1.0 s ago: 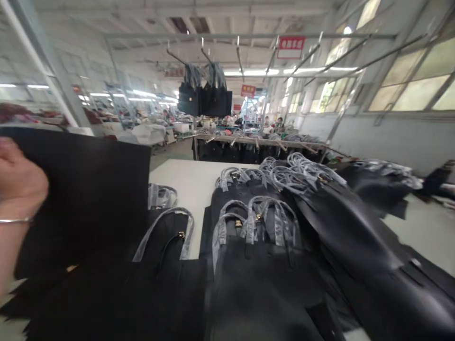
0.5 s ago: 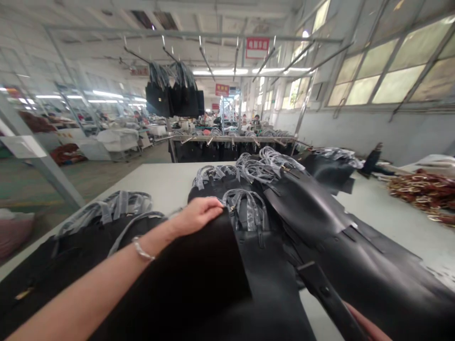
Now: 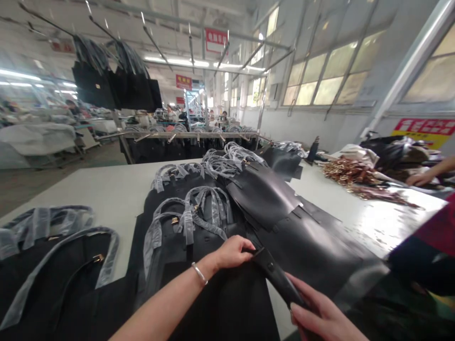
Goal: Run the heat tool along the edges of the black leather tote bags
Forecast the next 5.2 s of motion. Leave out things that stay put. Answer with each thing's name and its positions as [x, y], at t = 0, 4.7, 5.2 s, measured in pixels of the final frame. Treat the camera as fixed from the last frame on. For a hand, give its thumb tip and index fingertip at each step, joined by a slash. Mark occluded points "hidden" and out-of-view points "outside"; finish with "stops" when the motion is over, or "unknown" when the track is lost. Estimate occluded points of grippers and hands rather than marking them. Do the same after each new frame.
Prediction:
black leather tote panel: [220, 308] outside outside
left hand: [253, 259]/[257, 258] [38, 339]/[39, 310] [215, 253]/[210, 236]

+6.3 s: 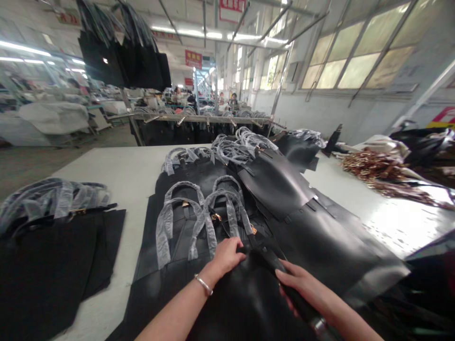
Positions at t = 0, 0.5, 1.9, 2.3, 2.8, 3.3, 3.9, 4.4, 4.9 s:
black handheld heat tool: [290, 288] [286, 274] [314, 268] [283, 296] [272, 288] [273, 278] [278, 287] [280, 287] [275, 281]
black leather tote panel with buckle: [238, 303] [242, 301] [246, 299] [240, 311] [238, 314] stops
left hand: [244, 257]/[243, 249] [244, 257]/[245, 246] [244, 254]/[246, 244] [240, 241]/[244, 239] [237, 252]/[242, 239] [237, 251]/[240, 235] [237, 250]/[239, 231] stops
right hand: [273, 268]/[269, 261] [274, 255]/[273, 245] [298, 253]/[294, 241] [269, 285]/[266, 269] [260, 278]/[260, 261] [264, 270]/[265, 255] [265, 275]/[263, 262] [271, 278]/[269, 264] [263, 277]/[256, 258]

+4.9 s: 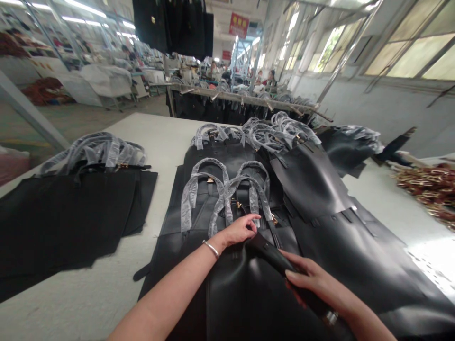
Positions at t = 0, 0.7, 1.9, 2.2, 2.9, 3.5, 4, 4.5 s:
black handheld heat tool: [295, 278] [259, 277] [267, 280] [268, 283] [266, 277] [249, 272] [245, 272] [275, 267]
black leather tote panel with buckle: [250, 296] [244, 291] [246, 292] [246, 292] [248, 291] [238, 284] [237, 288] [244, 284]
left hand: [254, 235]/[262, 218] [218, 276]/[223, 264] [221, 226]/[222, 227] [224, 229]/[228, 229] [223, 224]/[222, 222] [211, 256]/[212, 245] [218, 259]/[220, 247] [210, 230]/[214, 216]
right hand: [285, 272]/[275, 250] [245, 264]/[244, 248] [254, 268]/[251, 251] [257, 271]/[252, 252] [251, 265]/[247, 244] [244, 280]/[241, 252] [236, 274]/[231, 248] [260, 253]/[259, 234]

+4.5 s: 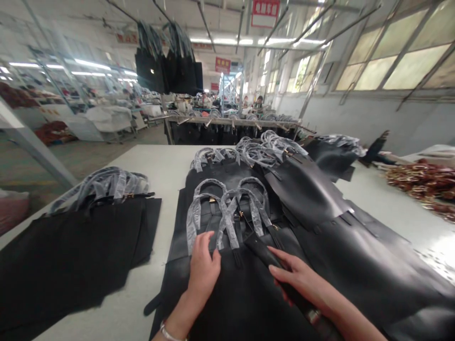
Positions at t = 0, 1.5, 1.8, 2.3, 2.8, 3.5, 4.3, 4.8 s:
black handheld heat tool: [283, 278] [301, 307] [308, 305] [302, 314] [307, 314] [318, 302] outside outside
black leather tote panel with buckle: [256, 298] [274, 326] [276, 325] [276, 331] [276, 328] [273, 328] [276, 323] [249, 304]
left hand: [217, 249]/[219, 234] [262, 280]/[266, 270] [263, 292]/[268, 271] [262, 297]/[267, 280] [268, 290]/[264, 279] [266, 291]/[264, 278] [239, 262]/[229, 263] [217, 250]/[214, 253]
right hand: [267, 265]/[264, 247] [303, 306]/[285, 279] [304, 299]/[289, 274] [307, 308]/[288, 282] [318, 326]/[297, 296] [312, 295]/[300, 272] outside outside

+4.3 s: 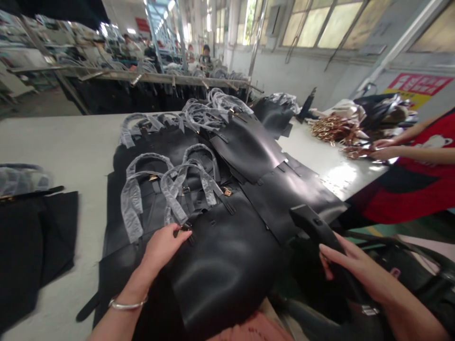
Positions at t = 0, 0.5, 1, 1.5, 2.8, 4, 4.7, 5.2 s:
black handheld heat tool: [336, 260] [311, 270] [286, 253] [279, 233] [254, 232] [276, 231] [231, 236] [279, 224]
black leather tote panel with buckle: [224, 265] [195, 264] [192, 268] hidden [213, 262] [213, 262] [215, 264] [222, 247]
left hand: [189, 231]/[181, 235] [157, 229]/[159, 232] [142, 241]/[143, 239] unknown
right hand: [318, 245]/[319, 252] [302, 261]/[296, 244] [274, 236]/[270, 228] [278, 232]/[277, 219] [240, 226]/[240, 218] [260, 221]/[261, 213] [215, 230]/[216, 218] [265, 209]/[264, 207]

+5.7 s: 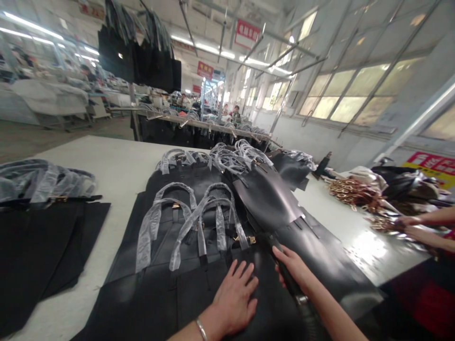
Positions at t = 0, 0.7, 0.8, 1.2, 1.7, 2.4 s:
black handheld heat tool: [286, 267] hidden hidden hidden hidden [254, 288]
black leather tote panel with buckle: [231, 305] [219, 281] [207, 274] [109, 309] outside outside
left hand: [260, 305]/[261, 281] [214, 271]/[201, 252] [212, 265]/[199, 250] [145, 231]/[144, 204] [108, 237]/[105, 225] [194, 306]/[198, 287]

